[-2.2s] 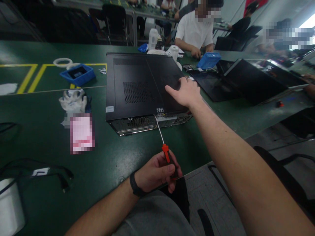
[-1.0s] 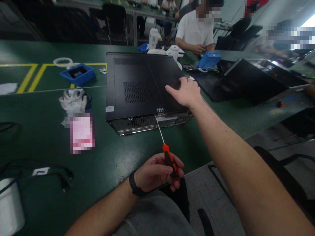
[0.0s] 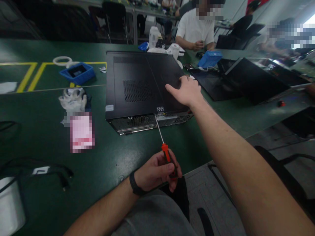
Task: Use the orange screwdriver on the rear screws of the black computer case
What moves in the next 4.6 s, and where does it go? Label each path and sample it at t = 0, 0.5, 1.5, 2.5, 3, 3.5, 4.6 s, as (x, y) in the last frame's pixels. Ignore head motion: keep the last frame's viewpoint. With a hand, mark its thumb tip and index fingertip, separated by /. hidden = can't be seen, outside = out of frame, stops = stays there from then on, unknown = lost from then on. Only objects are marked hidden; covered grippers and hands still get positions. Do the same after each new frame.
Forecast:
left hand: (171, 165)/(174, 164) (172, 168)/(177, 164) (173, 168)/(178, 165) (174, 167)/(177, 165) (173, 167)/(178, 164) (174, 171)/(180, 164) (173, 166)/(175, 163)

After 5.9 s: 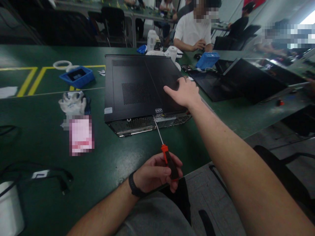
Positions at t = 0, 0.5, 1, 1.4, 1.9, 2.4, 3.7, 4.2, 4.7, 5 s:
left hand: (170, 170)/(177, 164) (171, 169)/(177, 163) (170, 169)/(178, 163) (171, 170)/(175, 167) (170, 166)/(174, 163) (170, 163)/(176, 164) (148, 136)/(147, 128) (152, 120)/(154, 109) stops
right hand: (164, 87)/(178, 81) (164, 87)/(178, 81) (165, 87)/(178, 82) (165, 88)/(178, 82) (165, 88)/(178, 82) (171, 84)/(179, 80) (168, 169)/(168, 157) (168, 167)/(172, 156) (168, 167)/(170, 156) (170, 165)/(171, 156)

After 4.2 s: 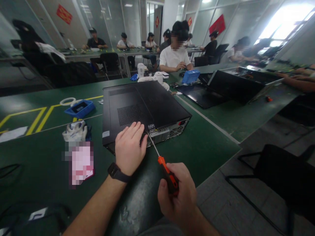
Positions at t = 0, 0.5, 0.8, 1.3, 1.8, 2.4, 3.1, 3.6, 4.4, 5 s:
right hand: (166, 181)/(165, 167) (165, 180)/(164, 167) (167, 177)/(165, 167) (168, 178)/(168, 167) (170, 176)/(170, 167) (171, 174)/(169, 167) (169, 176)/(170, 167) (170, 177)/(171, 166) (169, 177)/(170, 166) (168, 179)/(171, 165)

